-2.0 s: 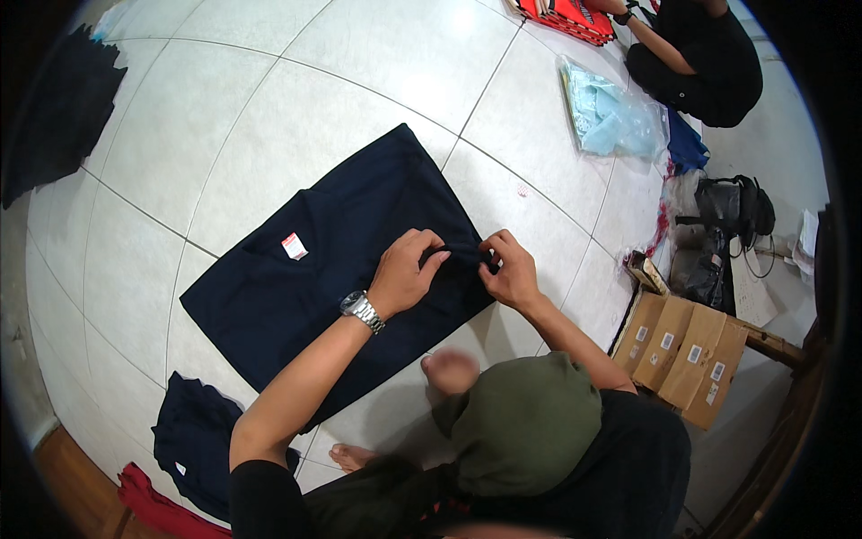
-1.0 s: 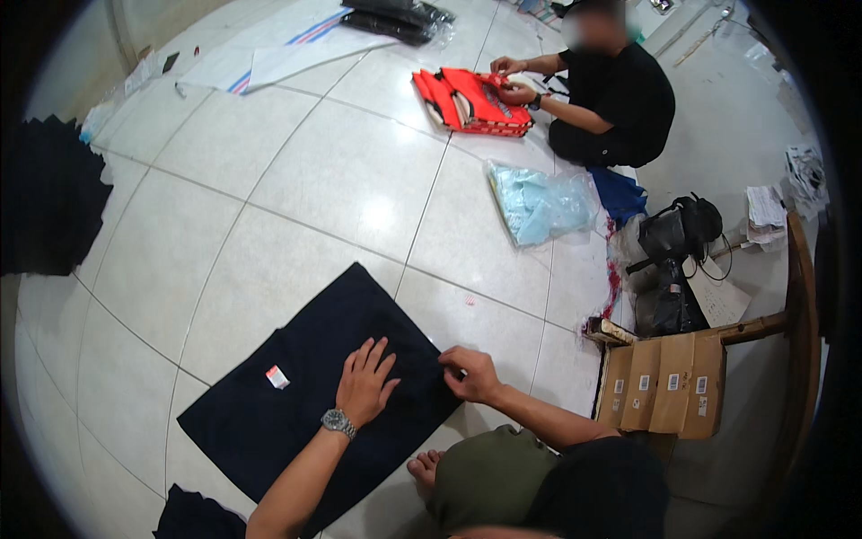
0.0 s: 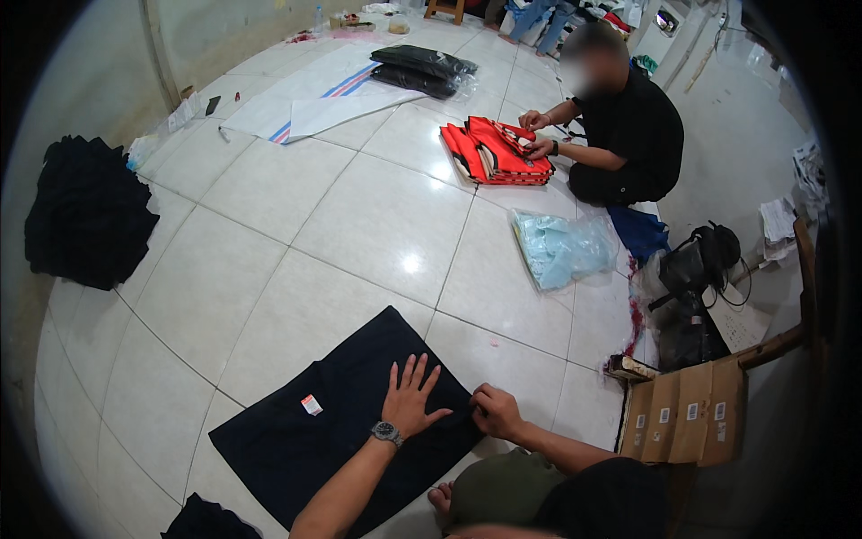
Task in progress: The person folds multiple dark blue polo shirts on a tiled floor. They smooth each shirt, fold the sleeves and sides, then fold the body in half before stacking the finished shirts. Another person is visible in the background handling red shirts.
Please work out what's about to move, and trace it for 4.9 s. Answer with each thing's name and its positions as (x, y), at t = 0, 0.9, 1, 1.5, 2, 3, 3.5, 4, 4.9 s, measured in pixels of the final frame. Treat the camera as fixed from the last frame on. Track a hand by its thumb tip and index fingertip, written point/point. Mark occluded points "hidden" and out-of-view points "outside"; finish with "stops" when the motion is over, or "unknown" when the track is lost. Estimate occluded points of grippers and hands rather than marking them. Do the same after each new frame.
navy polo shirt: (349, 418) (348, 418) (347, 418) (347, 418) (345, 418) (292, 353) (288, 321) (301, 293) (284, 294)
left hand: (450, 407)/(437, 368) (446, 431)/(440, 402) (443, 440)/(439, 423) (432, 429)/(427, 405) (393, 448)/(383, 409) (242, 409)/(212, 384) (264, 401)/(239, 376) (279, 537)/(277, 527) outside
right hand: (475, 410)/(475, 404) (458, 417)/(453, 403) (455, 416)/(449, 401) (454, 420)/(443, 402) (453, 420)/(453, 399) (338, 311)/(333, 277) (345, 298)/(337, 268) (355, 282)/(349, 257) outside

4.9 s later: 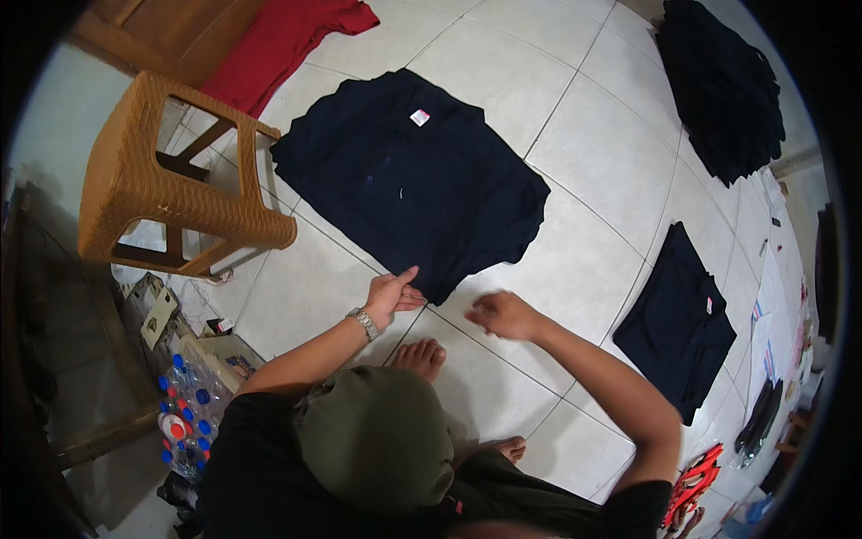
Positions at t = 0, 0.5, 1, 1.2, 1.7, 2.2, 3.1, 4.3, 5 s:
stack of navy polo shirts: (411, 182) (412, 179) (463, 245) (499, 296) (512, 304) (518, 308) (509, 361) (533, 361) (546, 346)
left hand: (417, 265)/(410, 285) (440, 285)/(442, 297) (357, 249)/(330, 260) (396, 270)/(361, 262) (358, 220)/(350, 227) (393, 297)/(389, 293) (528, 295)/(537, 277) (518, 316)/(511, 296) (546, 293)/(545, 282)
right hand: (466, 313)/(479, 314) (440, 271)/(451, 288) (558, 355)/(558, 354) (549, 422)/(552, 417) (553, 411)/(553, 413) (549, 416)/(548, 414) (561, 345)/(572, 339) (564, 377)/(581, 385) (576, 351)/(588, 348)

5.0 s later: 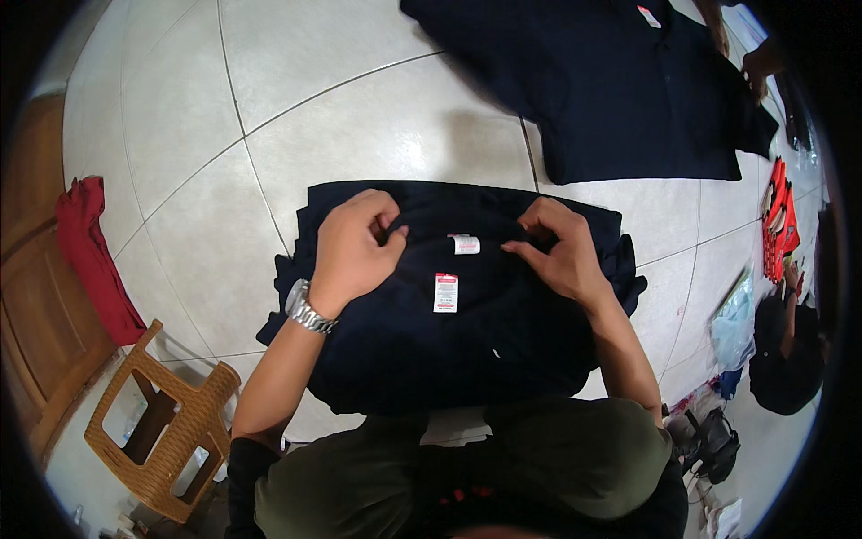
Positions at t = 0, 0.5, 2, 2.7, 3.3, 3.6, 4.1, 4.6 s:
left hand: (404, 230)/(388, 224) (405, 229)/(391, 220) (394, 266)/(377, 251) (380, 306)/(381, 302) (397, 258)/(384, 238) (397, 257)/(387, 231) (374, 342)/(398, 320) (375, 314)/(360, 281)
right hand: (510, 246)/(523, 228) (509, 237)/(509, 213) (504, 241)/(510, 206) (543, 306)/(521, 296) (511, 252)/(525, 235) (505, 246)/(513, 217) (544, 336)/(519, 317) (488, 275)/(489, 260)

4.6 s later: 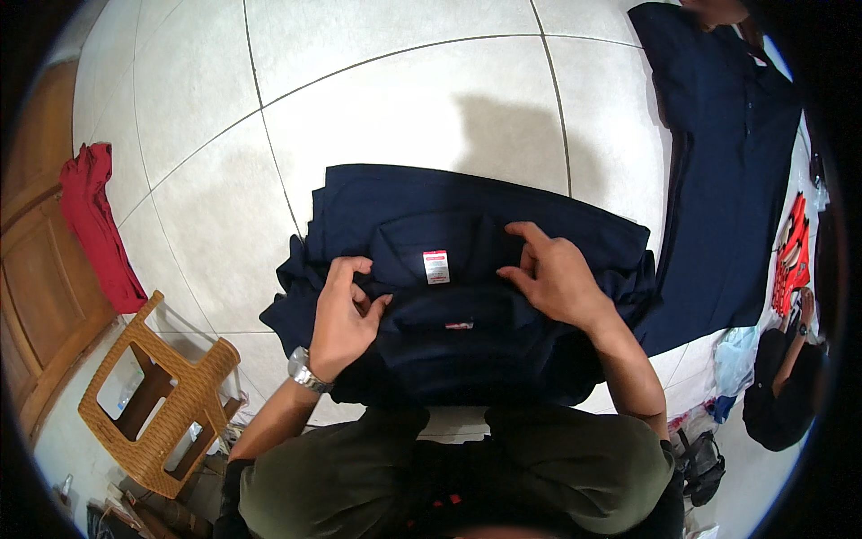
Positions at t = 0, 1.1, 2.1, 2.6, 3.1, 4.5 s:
left hand: (388, 305)/(375, 270) (372, 362)/(374, 340) (411, 332)/(429, 300) (352, 271)/(340, 263) (306, 348)/(305, 340) (300, 334)/(290, 336)
right hand: (510, 277)/(511, 260) (539, 369)/(526, 350) (527, 344)/(502, 311) (574, 274)/(572, 262) (595, 367)/(603, 362) (646, 280)/(644, 284)

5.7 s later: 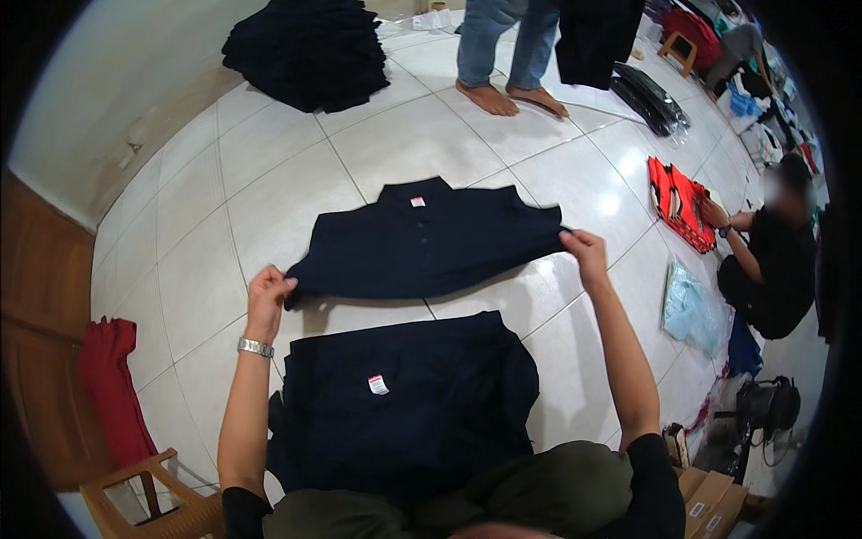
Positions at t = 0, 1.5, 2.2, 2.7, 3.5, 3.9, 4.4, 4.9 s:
navy polo shirt: (426, 245) (433, 252) (436, 263) (437, 271) (441, 267) stops
left hand: (293, 282)/(276, 288) (330, 323)/(327, 306) (315, 306)/(308, 305) (305, 254)/(298, 251) (344, 223)/(341, 220) (380, 225)/(376, 209) (421, 210)/(411, 196) (415, 210)/(410, 195)
right hand: (562, 237)/(559, 241) (555, 293)/(554, 295) (556, 290)/(563, 291) (574, 240)/(578, 236) (525, 225)/(529, 219) (500, 224)/(496, 211) (467, 209)/(474, 195) (470, 207)/(475, 193)

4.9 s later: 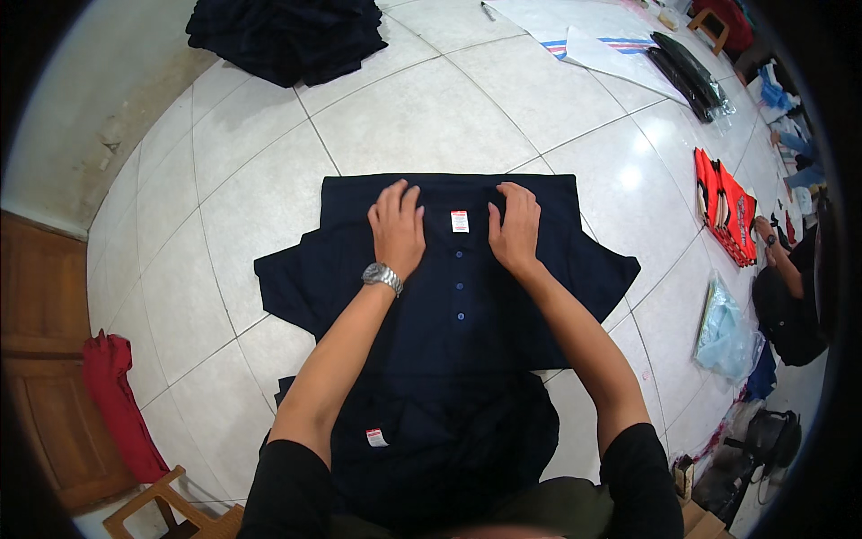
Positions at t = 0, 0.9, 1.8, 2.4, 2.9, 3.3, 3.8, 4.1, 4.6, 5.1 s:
navy polo shirt: (453, 274) (435, 273) (444, 274) (453, 275) (482, 268) (495, 266) (495, 266) (495, 266) (481, 269) (467, 266)
left hand: (421, 211)/(414, 191) (280, 286)/(267, 294) (343, 334)/(338, 294) (346, 323)/(350, 299) (346, 282)/(344, 249) (360, 272)/(361, 249) (385, 293)/(382, 253) (419, 307)/(405, 252) (555, 271)/(556, 240) (541, 255)/(548, 229)
right hand: (491, 207)/(499, 189) (349, 282)/(346, 247) (394, 283)/(393, 269) (385, 323)/(414, 294) (381, 329)/(406, 294) (377, 325)/(392, 274) (422, 357)/(428, 317) (594, 316)/(619, 295) (611, 269)/(618, 269) (582, 331)/(594, 296)

